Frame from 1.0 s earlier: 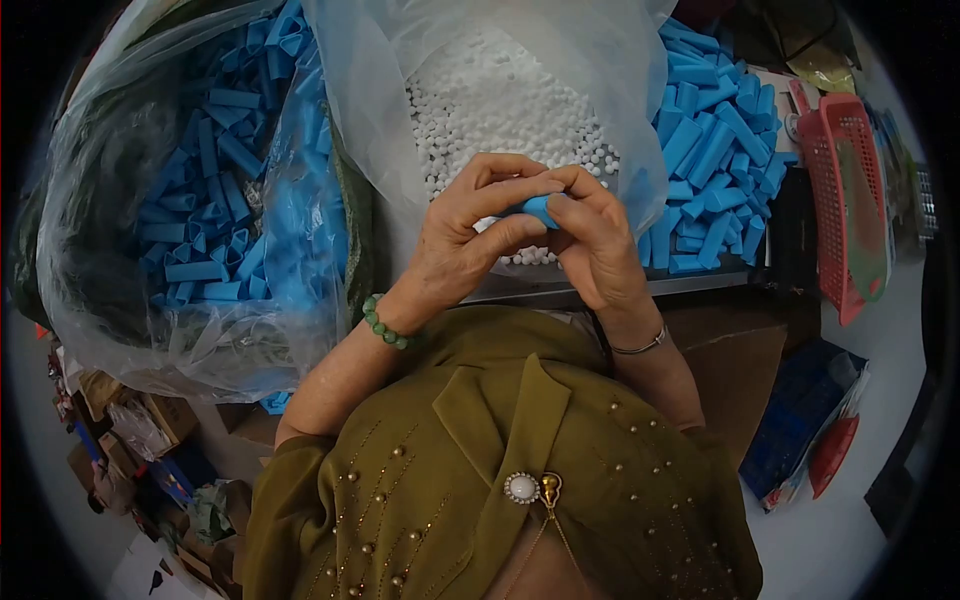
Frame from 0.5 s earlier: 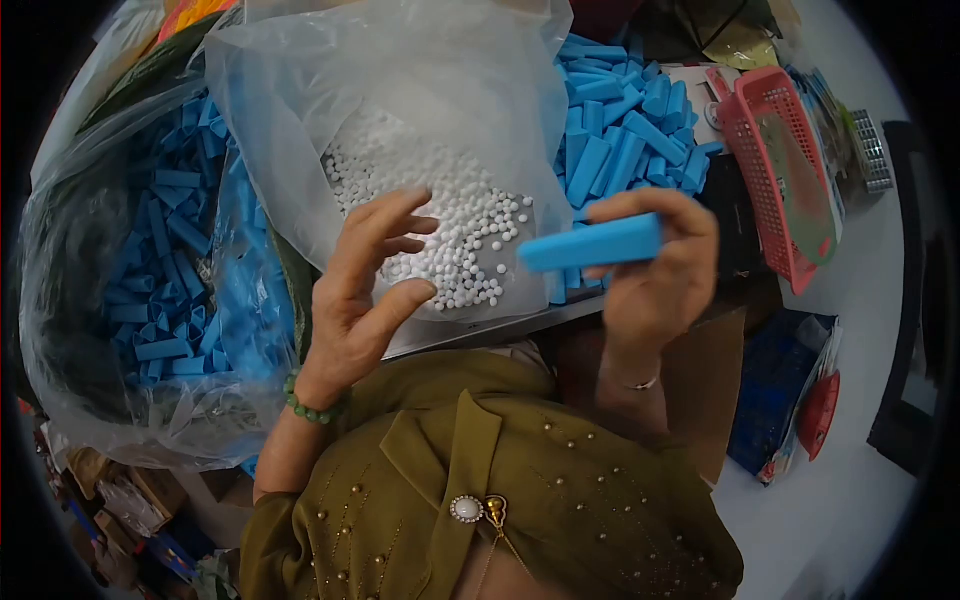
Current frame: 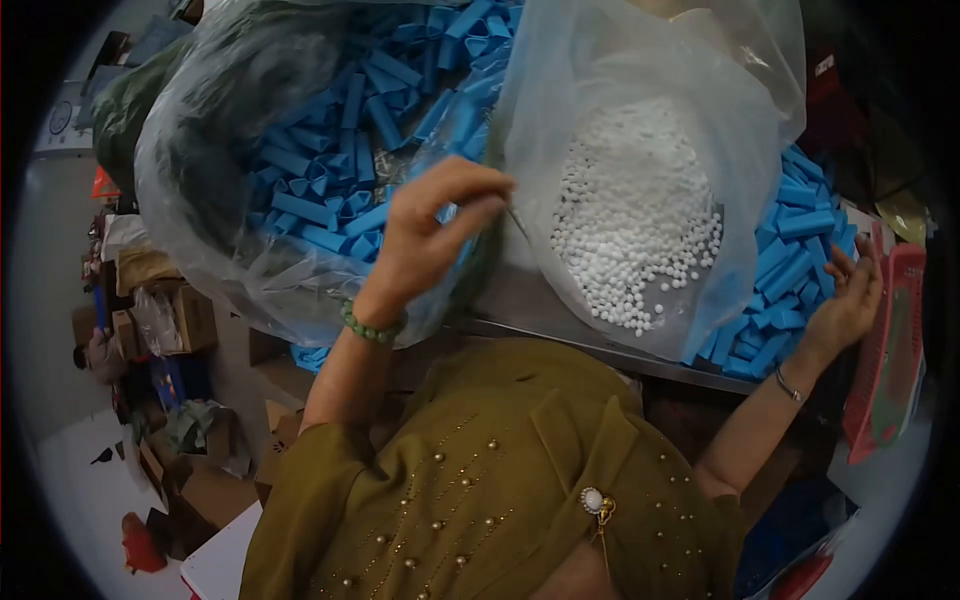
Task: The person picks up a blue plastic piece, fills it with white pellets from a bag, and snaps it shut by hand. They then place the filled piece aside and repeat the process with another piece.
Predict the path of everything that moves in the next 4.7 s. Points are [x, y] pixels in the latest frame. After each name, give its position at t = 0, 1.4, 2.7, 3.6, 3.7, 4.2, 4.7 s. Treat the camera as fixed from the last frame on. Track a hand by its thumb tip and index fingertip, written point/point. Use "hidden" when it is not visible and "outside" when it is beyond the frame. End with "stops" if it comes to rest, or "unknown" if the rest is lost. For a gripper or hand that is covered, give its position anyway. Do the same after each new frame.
blue triangular plastic tube: hidden [638, 306] [650, 277] [648, 293] [649, 289] [830, 274] [807, 227]
left hand: [497, 205]/[509, 185] [597, 297]/[632, 250] [641, 280]/[681, 257] [642, 309]/[679, 278] [637, 302]/[680, 280] [610, 295]/[633, 271] [387, 126]/[393, 114]
right hand: [866, 261]/[865, 241] [648, 325]/[658, 312] [642, 293]/[656, 270] [665, 289]/[654, 269] [666, 290]/[650, 266] [875, 264]/[858, 251] [816, 304]/[814, 271]

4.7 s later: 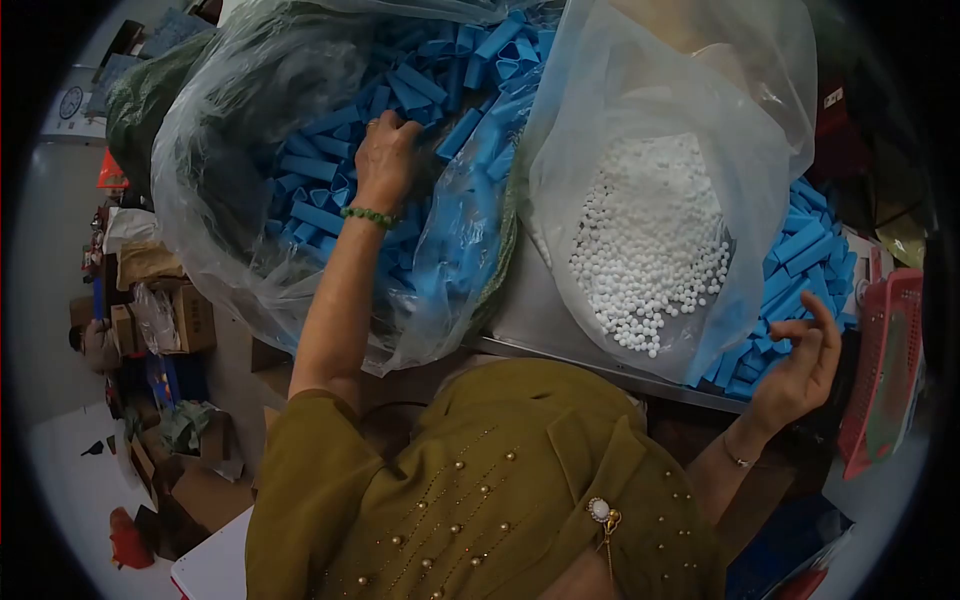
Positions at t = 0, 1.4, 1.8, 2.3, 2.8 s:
blue triangular plastic tube: hidden [658, 307] [669, 299] stops
pinch of white pellets: hidden [635, 291] [649, 298] [669, 309] [663, 304]
left hand: [411, 141]/[418, 130] [629, 304]/[638, 281] [655, 300]/[686, 286] [657, 309]/[684, 276] [657, 313]/[675, 289]
right hand: [817, 332]/[817, 301] [651, 319]/[664, 300] [653, 313]/[665, 289] [663, 316]/[677, 292] [668, 322]/[667, 291]

